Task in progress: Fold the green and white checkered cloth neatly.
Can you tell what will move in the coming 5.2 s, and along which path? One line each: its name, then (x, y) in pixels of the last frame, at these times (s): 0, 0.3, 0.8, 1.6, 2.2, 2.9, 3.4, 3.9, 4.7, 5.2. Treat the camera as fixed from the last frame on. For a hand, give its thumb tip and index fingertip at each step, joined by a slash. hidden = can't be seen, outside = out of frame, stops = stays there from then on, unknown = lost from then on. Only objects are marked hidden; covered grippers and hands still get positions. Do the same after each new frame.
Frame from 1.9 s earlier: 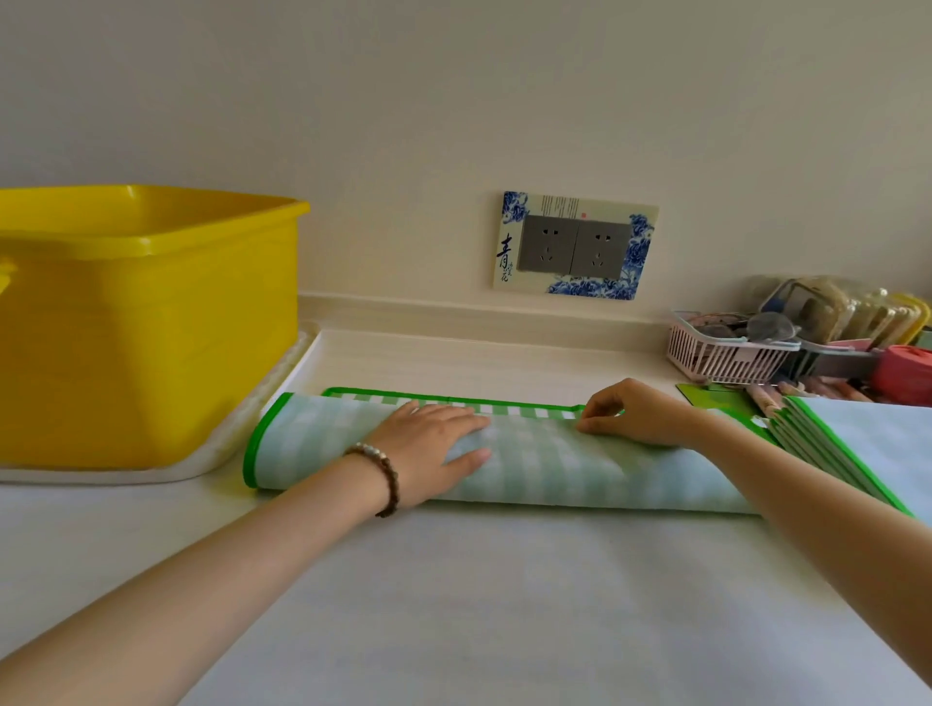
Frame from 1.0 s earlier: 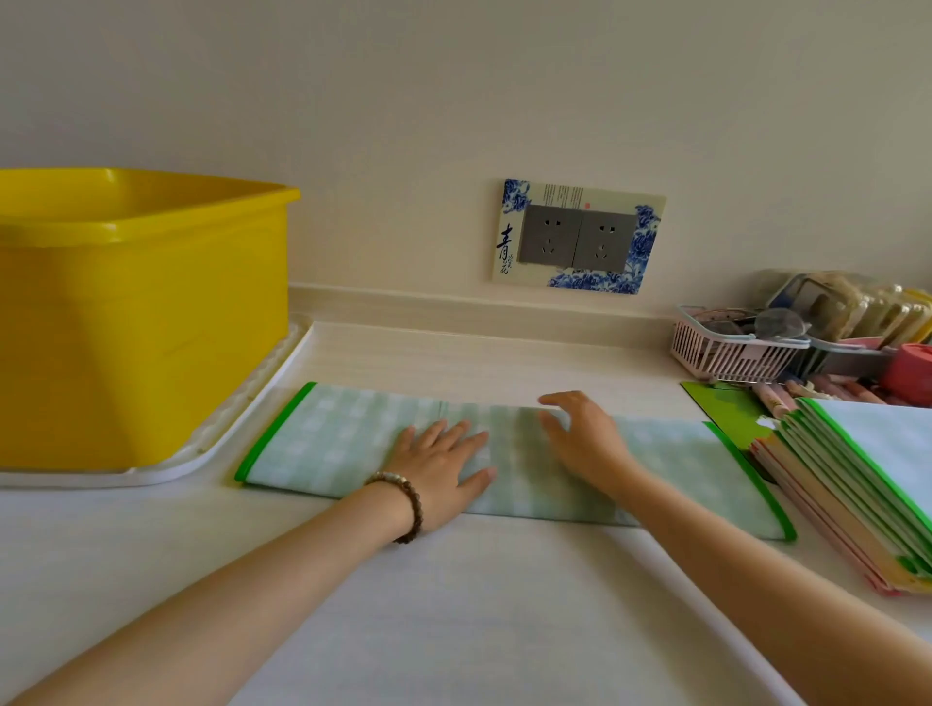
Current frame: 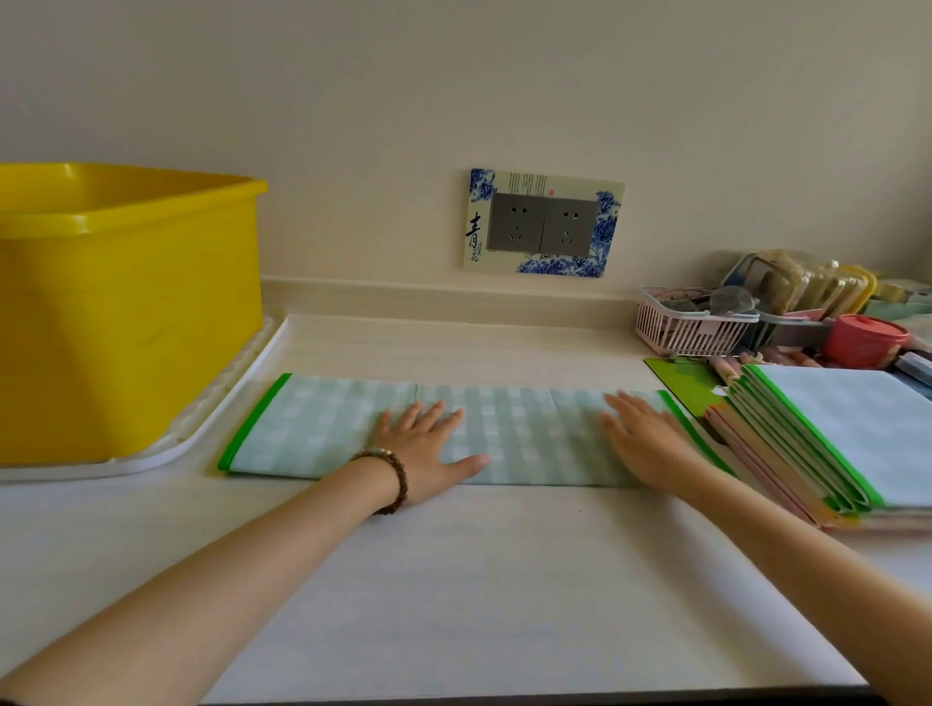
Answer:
green and white checkered cloth: (495, 434) (483, 432) (479, 436) (452, 445) (476, 463) (475, 451) (476, 399) (473, 397) (468, 393) (467, 392)
left hand: (483, 457)/(461, 406) (485, 455)/(461, 406) (363, 453)/(361, 411) (416, 510)/(422, 481) (426, 579)/(440, 463) (399, 593)/(428, 465) (407, 462)/(410, 440) (415, 435)/(406, 404) (460, 465)/(470, 435) (441, 475)/(459, 438)
right hand: (599, 412)/(602, 391) (502, 435)/(496, 405) (499, 437)/(495, 408) (536, 460)/(507, 446) (598, 518)/(560, 476) (557, 503)/(512, 476) (551, 420)/(547, 425) (524, 408)/(537, 417) (479, 463)/(461, 432) (557, 474)/(532, 438)

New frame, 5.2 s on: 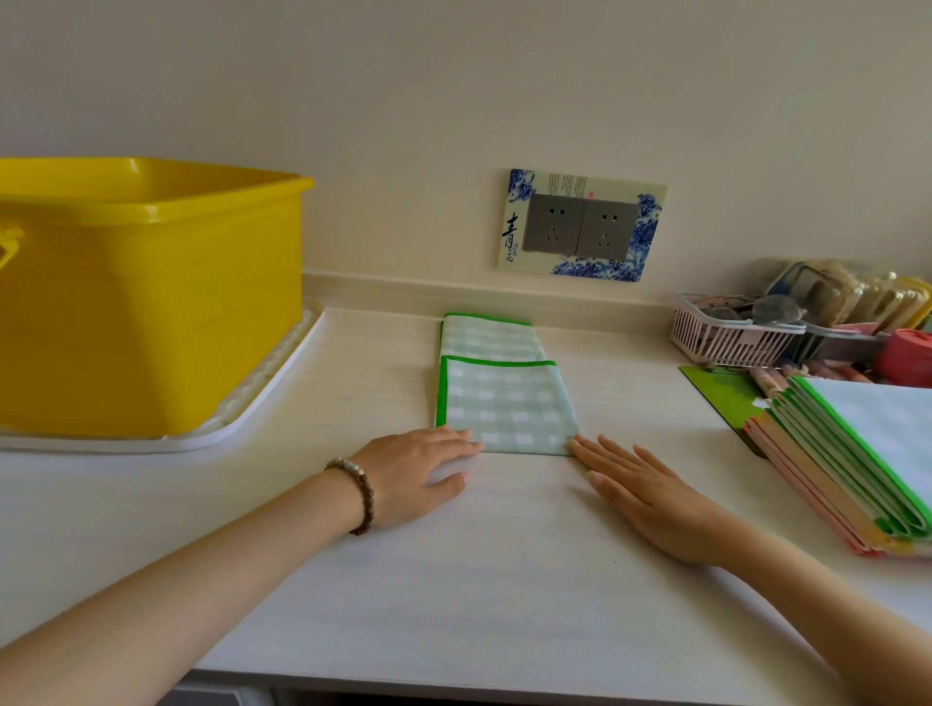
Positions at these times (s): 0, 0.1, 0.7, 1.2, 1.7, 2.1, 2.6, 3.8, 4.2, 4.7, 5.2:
green and white checkered cloth: (501, 390) (502, 390) (505, 391) (521, 473) (531, 500) (521, 458) (514, 395) (507, 422) (493, 418) (503, 416) (527, 414)
left hand: (473, 470)/(491, 436) (472, 471)/(491, 432) (470, 466)/(481, 421) (415, 499)/(480, 505) (461, 550)/(499, 485) (443, 470)/(471, 458) (461, 440)/(438, 401) (482, 392)/(479, 367) (460, 418)/(456, 386) (469, 420)/(453, 387) (490, 414)/(452, 384)
right hand: (589, 477)/(564, 440) (588, 467)/(564, 436) (580, 439)/(554, 422) (624, 550)/(576, 486) (593, 555)/(553, 491) (598, 492)/(577, 474) (573, 430)/(583, 441) (529, 392)/(538, 370) (509, 396)/(514, 372) (522, 428)/(546, 393) (565, 419)/(593, 391)

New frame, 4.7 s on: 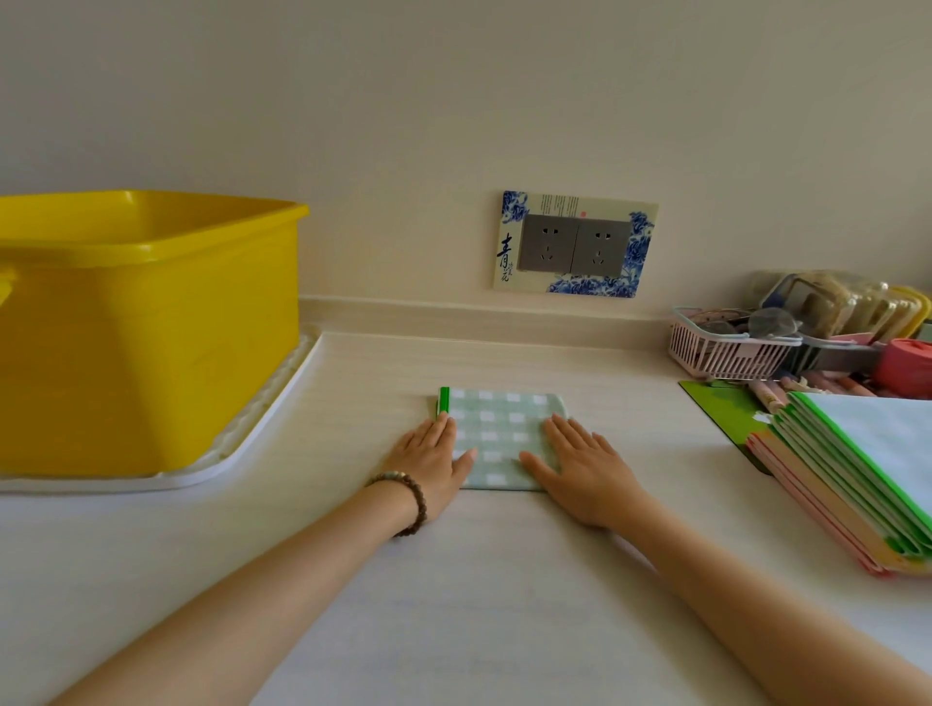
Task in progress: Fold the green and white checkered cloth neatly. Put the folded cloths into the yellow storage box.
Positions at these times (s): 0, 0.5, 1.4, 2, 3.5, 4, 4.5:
green and white checkered cloth: (504, 440) (527, 437) outside outside (780, 426) (638, 360) (534, 246)
stack of folded cloths: (856, 477) (856, 477) (856, 477) (856, 477) (726, 506) (607, 456) (529, 361)
left hand: (470, 445)/(452, 411) (491, 439)/(452, 408) (894, 378)/(904, 383) (875, 447)/(839, 441) (714, 407)/(738, 443) (588, 364)/(601, 381) (494, 235)/(501, 266)
right hand: (524, 452)/(546, 414) (566, 442)/(593, 411) outside outside (847, 411)/(809, 420) (692, 343)/(661, 364) (564, 216)/(543, 246)

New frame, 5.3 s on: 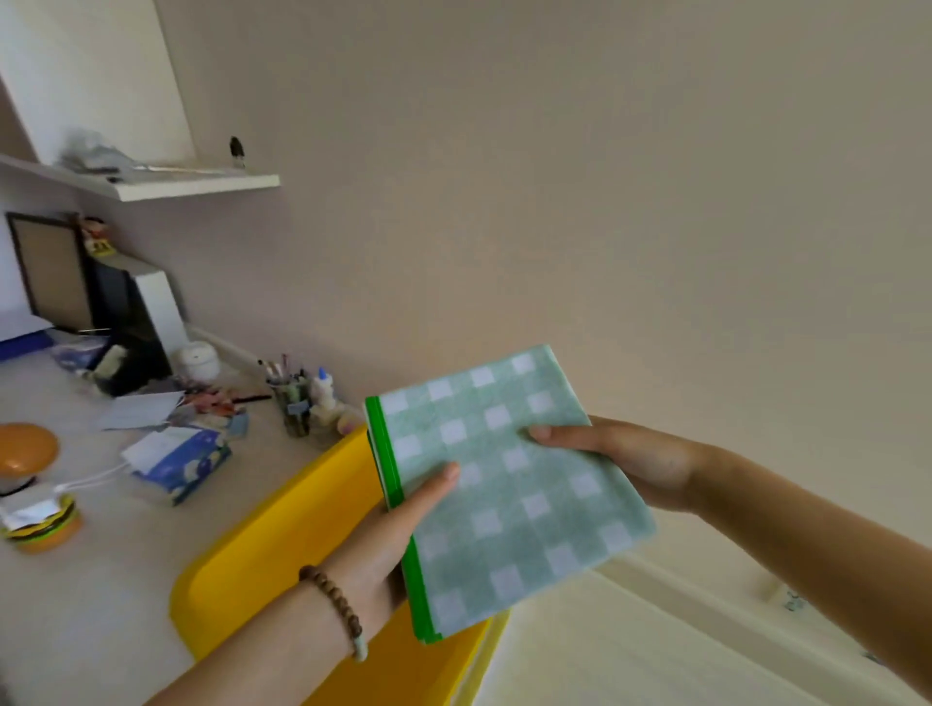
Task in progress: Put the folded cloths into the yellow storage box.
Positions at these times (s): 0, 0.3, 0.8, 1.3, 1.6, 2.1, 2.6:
green and white checkered cloth: (502, 488) (439, 506) (429, 517) (424, 545) (427, 550) (430, 547) (434, 546)
stack of folded cloths: hidden hidden hidden (455, 577) (458, 581) (462, 588) (411, 601)
left hand: (469, 475)/(477, 473) (416, 490)/(424, 509) (395, 512)/(396, 555) (403, 535)/(385, 584) (405, 529)/(399, 594) (414, 550)/(402, 598) (382, 528)/(374, 522)
right hand: (533, 433)/(505, 444) (453, 461)/(440, 478) (428, 473)/(432, 497) (413, 506)/(426, 520) (418, 512)/(425, 523) (417, 505)/(427, 509) (438, 515)/(449, 496)

